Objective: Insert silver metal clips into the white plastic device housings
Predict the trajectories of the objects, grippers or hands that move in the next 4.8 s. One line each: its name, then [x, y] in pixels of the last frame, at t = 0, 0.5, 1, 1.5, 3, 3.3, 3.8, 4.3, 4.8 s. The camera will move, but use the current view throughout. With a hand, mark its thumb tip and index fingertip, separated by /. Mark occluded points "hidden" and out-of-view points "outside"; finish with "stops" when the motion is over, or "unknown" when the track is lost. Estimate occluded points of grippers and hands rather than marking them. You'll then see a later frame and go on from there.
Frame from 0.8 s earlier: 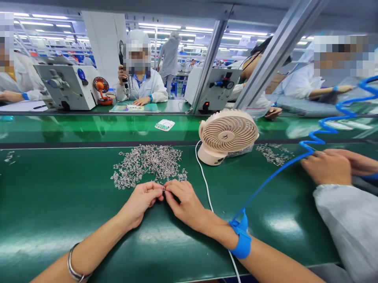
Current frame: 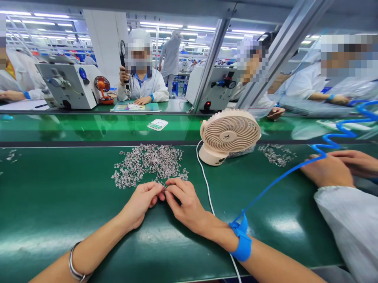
left hand: [166, 184]/[164, 195] [165, 190]/[165, 193] [167, 188]/[161, 196] [167, 186]/[162, 195] [169, 185]/[164, 201] [168, 188]/[164, 197] [165, 192]/[164, 195] [166, 192]/[165, 197] [169, 194]/[166, 193]
right hand: [169, 191]/[165, 196] [169, 189]/[167, 195] [168, 190]/[165, 197] [171, 190]/[162, 186] [170, 192]/[167, 199] [169, 193]/[164, 198] [168, 191]/[166, 196] [171, 192]/[169, 198] [166, 192]/[167, 195]

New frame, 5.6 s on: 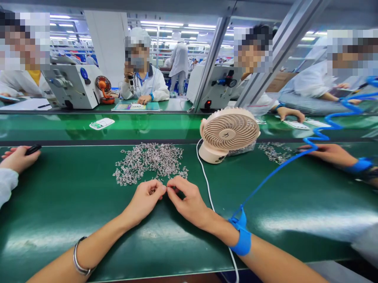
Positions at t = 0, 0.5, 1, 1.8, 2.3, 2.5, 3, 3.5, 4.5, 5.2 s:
small tangle of silver metal clips: [167, 186] [167, 188] [166, 189] [165, 187] [164, 185] [165, 188] [162, 192] [167, 187] stops
left hand: [168, 186]/[163, 196] [166, 189]/[164, 193] [163, 190]/[164, 196] [161, 187]/[162, 191] [161, 186]/[163, 191] [161, 188]/[162, 191] [159, 185]/[160, 190] [170, 187]/[166, 198] [167, 183]/[162, 197] [165, 191]/[165, 194]
right hand: [170, 187]/[167, 192] [169, 187]/[169, 192] [167, 188]/[170, 190] [167, 188]/[169, 187] [167, 189]/[165, 182] [167, 187]/[167, 185] [165, 200]/[164, 206] [170, 190]/[165, 196] stops

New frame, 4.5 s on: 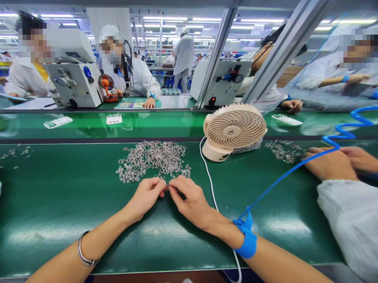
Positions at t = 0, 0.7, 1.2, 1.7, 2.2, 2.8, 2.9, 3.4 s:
small tangle of silver metal clips: [168, 186] [168, 186] [167, 183] [167, 184] [168, 184] [162, 180] [162, 179] hidden
left hand: [169, 181]/[164, 194] [167, 188]/[167, 191] [163, 183]/[165, 186] [165, 183]/[166, 186] [166, 183]/[166, 188] [159, 180]/[165, 184] [160, 181]/[164, 187] [123, 157]/[125, 156]
right hand: [172, 186]/[168, 191] [172, 187]/[168, 191] [172, 185]/[169, 188] [169, 185]/[170, 187] [173, 187]/[170, 191] [166, 184]/[163, 187] [167, 183]/[162, 186] [143, 154]/[140, 157]

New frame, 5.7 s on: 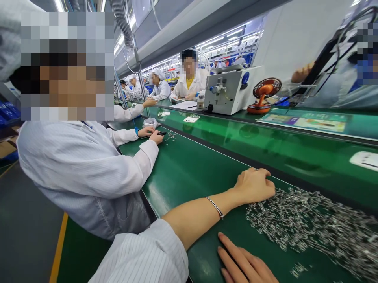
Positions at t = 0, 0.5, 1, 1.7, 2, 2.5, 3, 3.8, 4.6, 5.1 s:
left hand: [270, 182]/[269, 176] [271, 185]/[268, 182] [273, 198]/[275, 191] [260, 156]/[260, 160] [262, 157]/[267, 155] [224, 192]/[224, 188] [290, 239]/[297, 213] [328, 257]/[319, 215] [298, 217]/[304, 213] [300, 219]/[304, 221]

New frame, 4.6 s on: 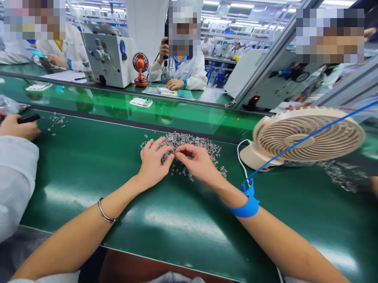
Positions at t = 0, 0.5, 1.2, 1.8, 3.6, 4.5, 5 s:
small tangle of silver metal clips: [175, 153] [174, 151] [171, 152] [175, 154] [177, 159] [173, 162] [175, 162]
left hand: [171, 155]/[173, 150] [172, 155]/[173, 155] [168, 153]/[170, 153] [171, 157]/[173, 154] [174, 162]/[174, 161] [174, 161]/[171, 160] [174, 165]/[173, 163]
right hand: [176, 153]/[175, 156] [176, 154]/[174, 151] [184, 151]/[182, 149] [177, 153]/[176, 156] [176, 161]/[180, 165] [175, 158]/[177, 165] [176, 158]/[180, 167]

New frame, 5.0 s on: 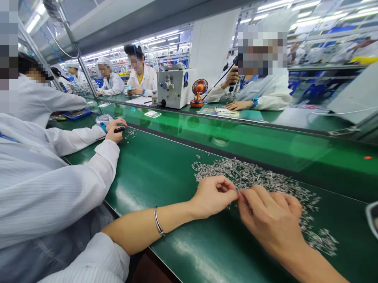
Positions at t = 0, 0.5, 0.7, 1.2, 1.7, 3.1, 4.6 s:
small tangle of silver metal clips: [238, 193] [232, 189] [220, 174] hidden hidden hidden hidden
left hand: [235, 195]/[235, 193] [228, 187]/[233, 186] [218, 173]/[220, 172] [201, 159]/[202, 156] [218, 174]/[210, 161] [238, 204]/[234, 181] [223, 182]/[224, 185]
right hand: [242, 189]/[245, 201] [243, 187]/[244, 198] [245, 186]/[247, 198] [274, 193]/[265, 188] [374, 273]/[362, 264] [282, 217]/[273, 213] [278, 219]/[267, 217]

